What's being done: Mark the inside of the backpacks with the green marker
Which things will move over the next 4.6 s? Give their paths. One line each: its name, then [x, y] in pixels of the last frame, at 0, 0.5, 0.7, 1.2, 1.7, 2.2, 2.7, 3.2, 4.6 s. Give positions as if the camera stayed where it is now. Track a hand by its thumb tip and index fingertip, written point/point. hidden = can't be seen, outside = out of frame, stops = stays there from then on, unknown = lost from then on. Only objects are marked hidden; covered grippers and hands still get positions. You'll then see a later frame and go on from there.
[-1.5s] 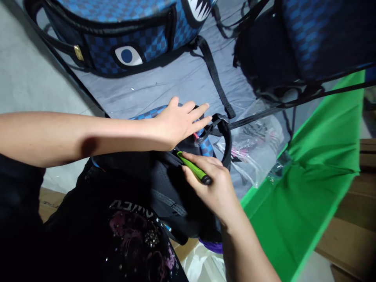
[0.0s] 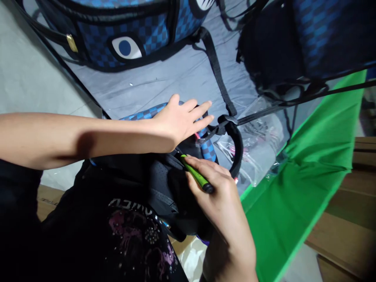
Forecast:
green marker: [197, 175] [195, 173] [194, 174] [189, 170] [189, 170] [189, 170] [180, 161] [177, 157] [172, 152]
blue checkered backpack: [167, 174] [166, 175] [167, 174] [165, 173] [164, 173] [166, 175] [166, 186] [170, 184] [165, 182]
left hand: [175, 138]/[211, 117] [174, 140]/[210, 117] [174, 139]/[209, 116] [174, 139]/[209, 117] [171, 140]/[209, 116] [166, 141]/[208, 114] [156, 139]/[206, 101] [154, 136]/[203, 103] [149, 126]/[199, 104]
right hand: [185, 169]/[179, 157] [184, 168]/[177, 156] [184, 168]/[177, 156] [185, 168]/[176, 156] [183, 167]/[178, 156] [183, 169]/[177, 155] [172, 159]/[169, 146] [170, 157]/[165, 144] [167, 152]/[161, 140]

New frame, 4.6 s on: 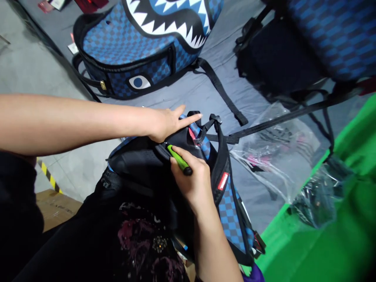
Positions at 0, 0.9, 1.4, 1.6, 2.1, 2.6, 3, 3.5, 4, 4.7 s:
green marker: [179, 159] [183, 159] [171, 148] [171, 148] [170, 148] [173, 150] [173, 154] [174, 155] [177, 156] [178, 157]
right hand: [174, 159]/[169, 148] [179, 161]/[177, 155] [183, 160]/[169, 152] [182, 161]/[168, 153] [183, 162]/[168, 153] [182, 162]/[168, 153] [179, 162]/[166, 152] [179, 163]/[167, 153] [176, 160]/[166, 148] [176, 159]/[170, 148]

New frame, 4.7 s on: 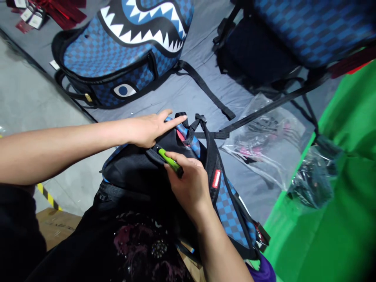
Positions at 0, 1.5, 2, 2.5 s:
green marker: [169, 161] [248, 161] hidden hidden
blue checkered backpack: [170, 191] [160, 178] [160, 165] [175, 193]
left hand: [152, 141]/[185, 117] [152, 139]/[181, 115] [156, 144]/[186, 118] [154, 149]/[185, 118]
right hand: [167, 163]/[161, 152] [251, 159]/[249, 158] unknown

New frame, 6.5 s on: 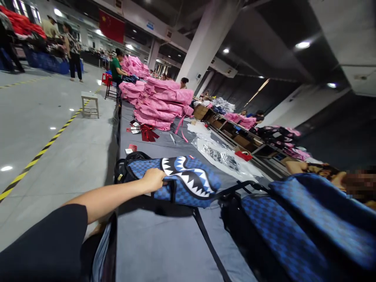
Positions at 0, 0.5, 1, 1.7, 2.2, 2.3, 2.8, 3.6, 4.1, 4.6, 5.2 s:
blue checkered backpack: [170, 182] outside outside outside outside outside outside outside outside outside outside
left hand: [167, 184]/[165, 183] [120, 239]/[131, 222] outside outside outside outside outside outside outside outside outside

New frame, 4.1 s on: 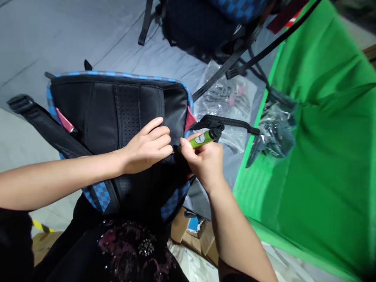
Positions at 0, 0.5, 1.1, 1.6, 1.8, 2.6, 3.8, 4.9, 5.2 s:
green marker: [201, 139] [190, 134] [190, 129] [181, 128] [191, 126] [205, 171] [155, 220] [160, 173] [164, 174]
blue checkered backpack: [123, 141] [124, 141] [118, 139] [118, 138] [120, 139] [115, 158] [149, 214] [144, 200] [144, 196]
left hand: [164, 147]/[162, 152] [164, 145]/[160, 151] [166, 148]/[160, 152] [164, 147]/[161, 152] [164, 147]/[161, 153] [158, 157]/[147, 154] [148, 157]/[162, 117] [144, 148]/[160, 115] [141, 149]/[160, 116]
right hand: [181, 139]/[186, 152] [173, 137]/[183, 147] [172, 135]/[187, 144] [169, 135]/[186, 143] [170, 135]/[186, 142] [186, 164]/[186, 160] [146, 216]/[136, 207] [153, 177]/[143, 170] [158, 177]/[143, 171]

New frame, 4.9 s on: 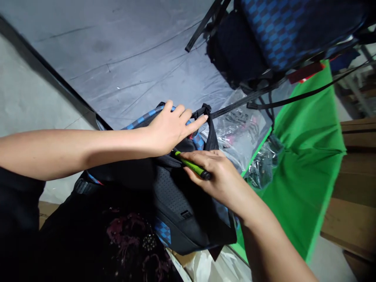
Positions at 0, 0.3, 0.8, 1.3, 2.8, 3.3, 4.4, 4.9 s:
green marker: [193, 165] [197, 166] [191, 162] [191, 162] [193, 163] [189, 161] [169, 158] [170, 161]
blue checkered backpack: [164, 184] [166, 181] [164, 180] [168, 181] [163, 178] [164, 177] [166, 188] [170, 190]
left hand: [177, 140]/[204, 117] [174, 141]/[203, 118] [174, 140]/[201, 118] [176, 139]/[201, 118] [173, 140]/[198, 118] [174, 139]/[199, 119] [151, 145]/[189, 112] [145, 131]/[183, 106]
right hand: [185, 167]/[176, 158] [189, 168]/[177, 159] [188, 166]/[176, 157] [186, 164]/[177, 156] [185, 159]/[182, 157] [185, 155]/[181, 159] [166, 156]/[164, 148] [165, 159]/[162, 152]

